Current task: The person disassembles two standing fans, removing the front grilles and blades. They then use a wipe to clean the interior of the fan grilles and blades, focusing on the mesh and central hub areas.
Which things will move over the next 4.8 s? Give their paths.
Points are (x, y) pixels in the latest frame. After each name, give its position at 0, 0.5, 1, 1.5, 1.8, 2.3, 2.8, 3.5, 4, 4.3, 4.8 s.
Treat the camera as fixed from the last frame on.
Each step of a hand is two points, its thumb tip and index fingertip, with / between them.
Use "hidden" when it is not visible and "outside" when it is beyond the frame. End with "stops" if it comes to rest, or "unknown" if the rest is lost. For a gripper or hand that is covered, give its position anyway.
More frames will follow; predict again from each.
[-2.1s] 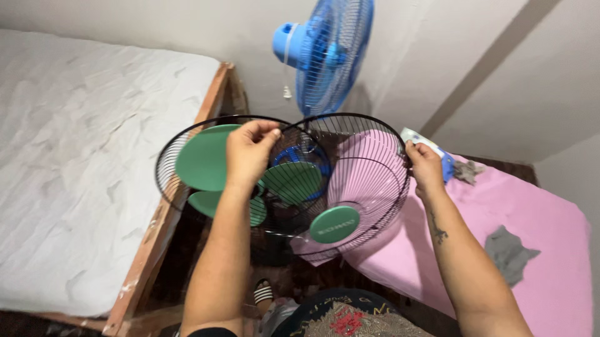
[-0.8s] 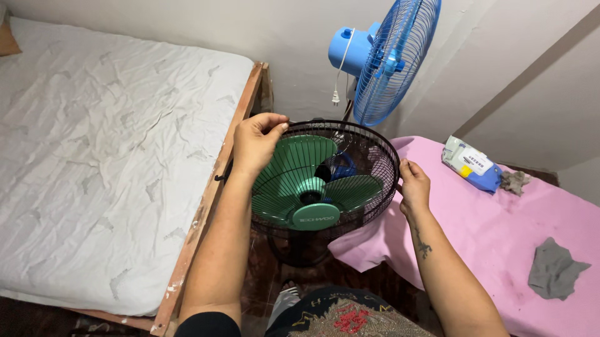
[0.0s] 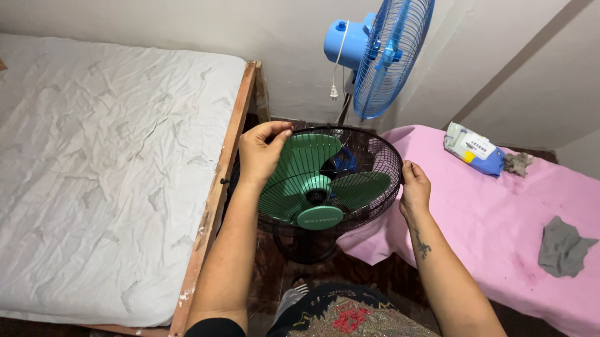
left hand: (288, 131)/(288, 124) (290, 134)/(288, 126) (342, 179)/(330, 157) (402, 174)/(407, 161) (406, 167)/(400, 162) (400, 165)/(397, 164) (407, 179)/(409, 163) (398, 201)/(377, 179) stops
right hand: (407, 163)/(400, 161) (408, 167)/(401, 164) (411, 167)/(401, 167) (412, 167)/(401, 167) (404, 172)/(397, 169) (404, 173)/(393, 174) (405, 176)/(395, 177) (405, 182)/(391, 183) (411, 189)/(399, 180) (410, 187)/(402, 178) (413, 192)/(404, 181)

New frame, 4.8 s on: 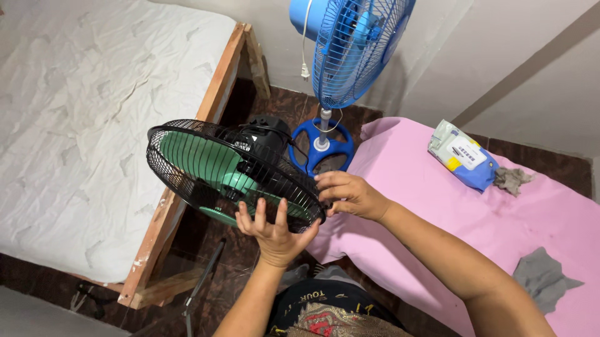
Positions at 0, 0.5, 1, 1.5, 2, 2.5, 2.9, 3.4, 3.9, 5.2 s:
black wire front grille with green badge: (231, 187) (227, 184) (228, 187) (224, 189) (248, 191) (232, 192) (234, 194) (239, 192) (237, 192) (231, 192)
left hand: (316, 218)/(283, 200) (317, 215)/(283, 200) (317, 212)/(292, 198) (315, 209)/(297, 196) (235, 188)/(225, 170) (202, 139)/(202, 133) (200, 142)/(200, 138) (200, 139)/(201, 136) (200, 139)/(202, 138) (193, 145)/(183, 131)
right hand: (329, 216)/(324, 201) (323, 214)/(327, 203) (319, 206)/(327, 201) (326, 193)/(330, 181) (344, 180)/(347, 176) (340, 191)/(343, 185) (285, 221)/(343, 185) (289, 217)/(344, 174) (287, 217)/(341, 177) (292, 214)/(335, 170)

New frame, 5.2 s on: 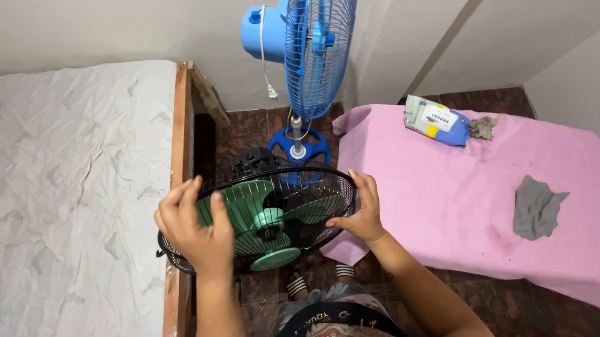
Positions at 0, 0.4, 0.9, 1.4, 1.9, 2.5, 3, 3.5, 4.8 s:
black wire front grille with green badge: (266, 227) (263, 222) (265, 217) (267, 219) (265, 222) (259, 227) (265, 224) (272, 224) (255, 238)
black standing fan with green blades: (269, 215) (268, 213) (272, 212) (271, 211) (269, 214) (260, 222) (261, 222) (266, 220) (246, 238)
left hand: (217, 195)/(203, 184) (335, 239)/(335, 207) (316, 228)/(345, 157) (322, 220)/(334, 166) (325, 219)/(337, 166) (177, 275)/(163, 268) (183, 256)/(174, 244) (184, 248)/(182, 241) (185, 241)/(184, 239)
right hand: (325, 227)/(352, 170) (330, 209)/(356, 169) (327, 217)/(354, 167) (330, 218)/(354, 171) (332, 217)/(352, 171) (330, 209)/(349, 166) (332, 211)/(354, 171) (355, 195)/(360, 171) (193, 280)/(155, 256)

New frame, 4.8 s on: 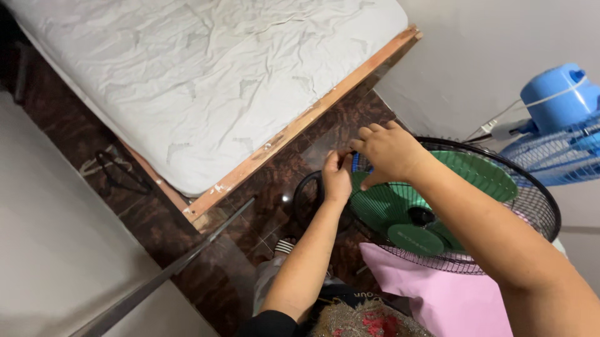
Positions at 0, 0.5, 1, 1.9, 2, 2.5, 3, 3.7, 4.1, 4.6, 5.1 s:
black wire front grille with green badge: (436, 213) (440, 212) (439, 213) (442, 210) (442, 210) (444, 214) (439, 217) (448, 217) (468, 212) (460, 211) (450, 213)
black standing fan with green blades: (427, 206) (430, 205) (429, 207) (431, 206) (432, 206) (434, 209) (434, 213) (462, 212) (489, 214) (486, 217) (475, 218)
left hand: (350, 155)/(352, 153) (351, 157)/(353, 154) (352, 176)/(343, 150) (374, 210)/(352, 152) (375, 210)/(354, 152) (372, 212)/(353, 153) (370, 209)/(351, 156) (440, 241)/(419, 209) (491, 267)/(473, 228) (483, 271)/(445, 230) (483, 279)/(442, 235)
right hand: (369, 191)/(358, 147) (370, 187)/(356, 153) (371, 192)/(363, 153) (376, 190)/(359, 155) (375, 190)/(358, 157) (376, 192)/(360, 158) (461, 185)/(464, 175) (538, 278)/(535, 269) (493, 287)/(499, 267) (481, 288)/(500, 245) (476, 284)/(487, 238)

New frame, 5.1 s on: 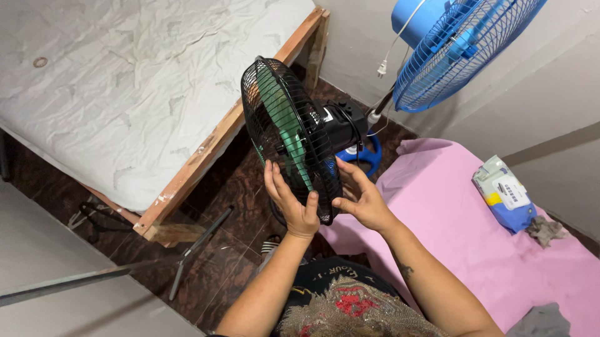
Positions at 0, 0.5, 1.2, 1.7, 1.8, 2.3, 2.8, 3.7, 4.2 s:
black wire front grille with green badge: (277, 145) (275, 146) (274, 149) (273, 152) (275, 153) (283, 146) (309, 145) (326, 156) (303, 147)
black standing fan with green blades: (302, 143) (300, 140) (301, 143) (298, 144) (299, 144) (301, 139) (312, 143) (326, 154) (310, 146)
left hand: (315, 192)/(272, 166) (317, 193)/(272, 166) (320, 194)/(274, 169) (307, 203)/(277, 172) (298, 204)/(276, 171) (263, 176)/(261, 169) (266, 162)/(257, 157) (271, 179)/(268, 171) (296, 193)/(318, 192)
right hand: (332, 204)/(337, 160) (332, 203)/(336, 162) (332, 204)/(336, 164) (331, 213)/(341, 165) (326, 219)/(344, 169) (329, 215)/(346, 184) (393, 182)/(391, 167) (379, 201)/(366, 200) (374, 193)/(357, 193)

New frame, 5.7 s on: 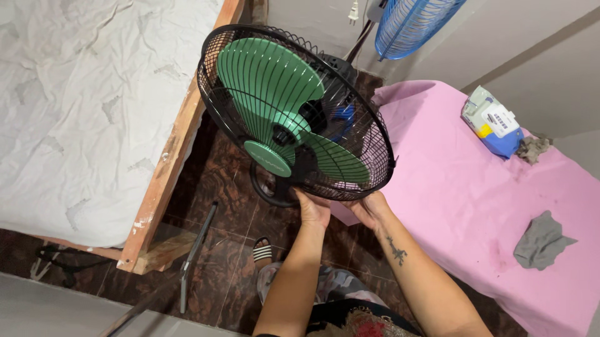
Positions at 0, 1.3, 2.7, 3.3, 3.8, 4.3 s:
black wire front grille with green badge: (283, 129) (273, 140) (271, 145) (271, 137) (286, 143) (290, 152)
black standing fan with green blades: (293, 126) (286, 135) (283, 138) (285, 132) (298, 137) (294, 145)
left hand: (292, 186)/(316, 170) (281, 188)/(307, 174) (278, 192)/(304, 176) (261, 190)/(274, 181) (245, 162)/(251, 157) (255, 152)/(260, 149)
right hand: (354, 178)/(345, 177) (341, 173)/(325, 189) (339, 179)/(321, 190) (344, 182)/(321, 194) (292, 217)/(282, 224) (209, 185)/(202, 166)

